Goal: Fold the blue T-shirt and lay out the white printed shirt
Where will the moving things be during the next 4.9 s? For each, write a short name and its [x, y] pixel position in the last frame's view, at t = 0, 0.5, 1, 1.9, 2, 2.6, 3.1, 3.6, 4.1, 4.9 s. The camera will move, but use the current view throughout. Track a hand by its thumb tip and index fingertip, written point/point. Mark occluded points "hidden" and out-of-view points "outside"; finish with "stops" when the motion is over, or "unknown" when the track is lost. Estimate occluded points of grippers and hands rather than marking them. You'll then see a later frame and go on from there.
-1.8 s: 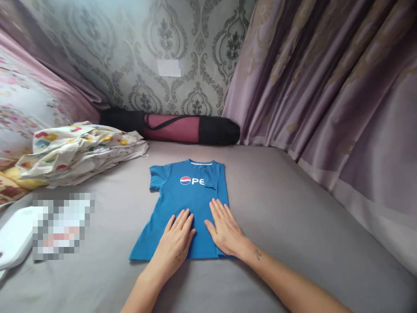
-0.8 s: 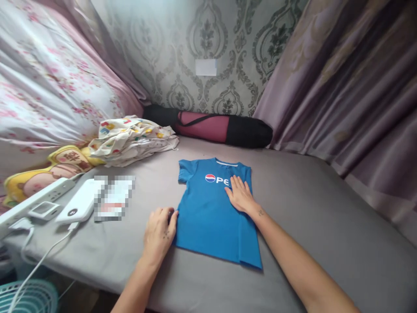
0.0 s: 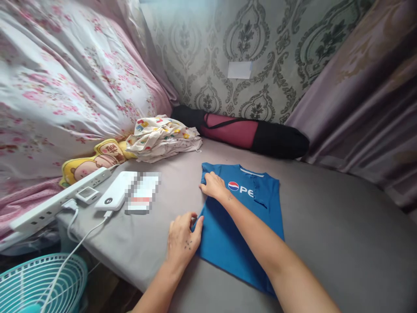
blue T-shirt: [237, 223] [233, 216] [238, 216] [259, 228] [258, 228] [260, 227] [257, 225] [256, 217] [261, 223] [260, 225]
left hand: [201, 217]/[197, 220] [198, 218]/[196, 224] [200, 222]/[194, 230] [224, 255]/[236, 250] [224, 251]/[235, 248] [223, 247]/[234, 237] [226, 256]/[239, 246] [234, 262]/[243, 258] [228, 251]/[235, 246] [231, 255]/[238, 238]
right hand: [201, 184]/[204, 180] [203, 169]/[205, 171] [206, 171]/[204, 170] [240, 172]/[239, 173] [242, 175]/[240, 172] [245, 182]/[247, 173] [224, 175]/[227, 169] [221, 173]/[228, 167] [225, 170]/[229, 164] [246, 197]/[240, 197]

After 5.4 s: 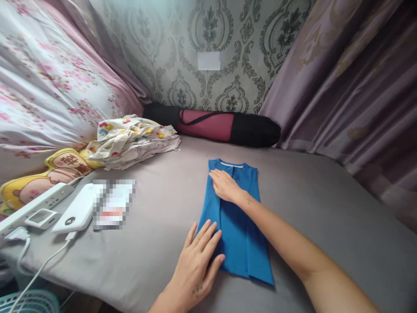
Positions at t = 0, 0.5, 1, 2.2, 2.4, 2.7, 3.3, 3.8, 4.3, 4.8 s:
blue T-shirt: [235, 219] [231, 215] [234, 216] [235, 219] [236, 217] [235, 215] [234, 217] [236, 200] [235, 195] [234, 196]
left hand: [218, 256]/[223, 233] [223, 260]/[228, 235] [217, 255]/[225, 234] [206, 266]/[212, 244] [203, 268]/[209, 260] [202, 264]/[210, 261] [195, 242]/[218, 236] [209, 215]/[215, 213] [210, 202]/[207, 197] [207, 208]/[206, 200]
right hand: [214, 182]/[209, 175] [206, 170]/[209, 162] [221, 174]/[229, 167] [264, 285]/[254, 253] [271, 289]/[258, 275] [276, 285]/[257, 269] [272, 272]/[251, 239] [270, 232]/[254, 227] [262, 213]/[258, 210] [260, 217]/[259, 209]

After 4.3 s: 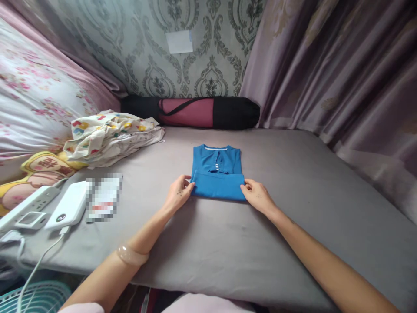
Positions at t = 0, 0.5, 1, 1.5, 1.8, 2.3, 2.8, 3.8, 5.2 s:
left hand: [194, 183]/[192, 179] [192, 189]/[191, 182] [200, 186]/[204, 179] [207, 191]/[204, 178] [191, 178]/[191, 170] [182, 174]/[186, 171] [175, 171]/[179, 169] [195, 185]/[198, 185] [193, 192]/[187, 200]
right hand: [242, 186]/[240, 184] [241, 190]/[241, 184] [231, 190]/[228, 178] [227, 194]/[227, 179] [224, 195]/[213, 183] [214, 190]/[209, 186] [184, 199]/[178, 184] [219, 192]/[216, 177] [242, 196]/[247, 207]

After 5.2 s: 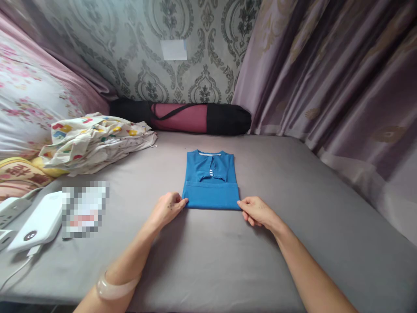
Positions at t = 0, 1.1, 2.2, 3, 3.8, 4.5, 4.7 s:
blue T-shirt: [211, 181] [211, 177] [211, 202] [212, 188] stops
left hand: [187, 199]/[181, 208] [196, 191]/[196, 193] [184, 212]/[184, 213] [191, 174]/[188, 176] [186, 173]/[185, 177] [202, 183]/[199, 173] [203, 183]/[197, 172]
right hand: [237, 202]/[242, 213] [226, 207]/[222, 189] [239, 217]/[233, 218] [234, 177]/[236, 182] [235, 178]/[237, 184] [205, 187]/[206, 176] [209, 183]/[212, 174]

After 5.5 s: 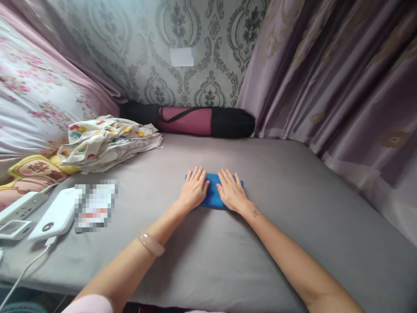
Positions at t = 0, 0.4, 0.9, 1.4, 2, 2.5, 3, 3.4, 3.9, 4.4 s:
blue T-shirt: [214, 190] [213, 192] [214, 191] [222, 173] [218, 192] [214, 191] [217, 194] [217, 194] [245, 191] [279, 183]
left hand: [206, 183]/[204, 173] [202, 180]/[202, 174] [197, 181]/[194, 176] [195, 176]/[201, 172] [213, 186]/[214, 177] [204, 186]/[199, 175] [196, 186]/[191, 187] [203, 190]/[196, 189] [235, 184]/[231, 178] [267, 178]/[261, 170]
right hand: [219, 185]/[220, 174] [227, 180]/[222, 175] [236, 184]/[234, 184] [254, 180]/[245, 177] [218, 188]/[216, 176] [225, 189]/[226, 177] [246, 186]/[246, 191] [236, 191]/[238, 188] [265, 191]/[265, 188] [303, 181]/[303, 176]

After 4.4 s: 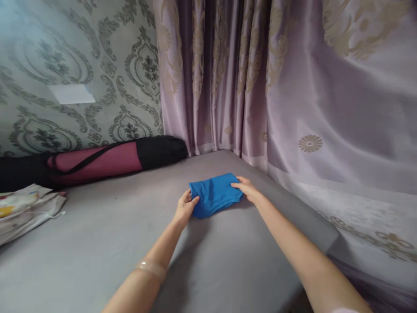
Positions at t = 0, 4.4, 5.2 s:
left hand: [202, 196]/[198, 188] [16, 229]/[28, 220] unknown
right hand: [231, 184]/[231, 180] [175, 214]/[178, 202] [176, 216]/[180, 203]

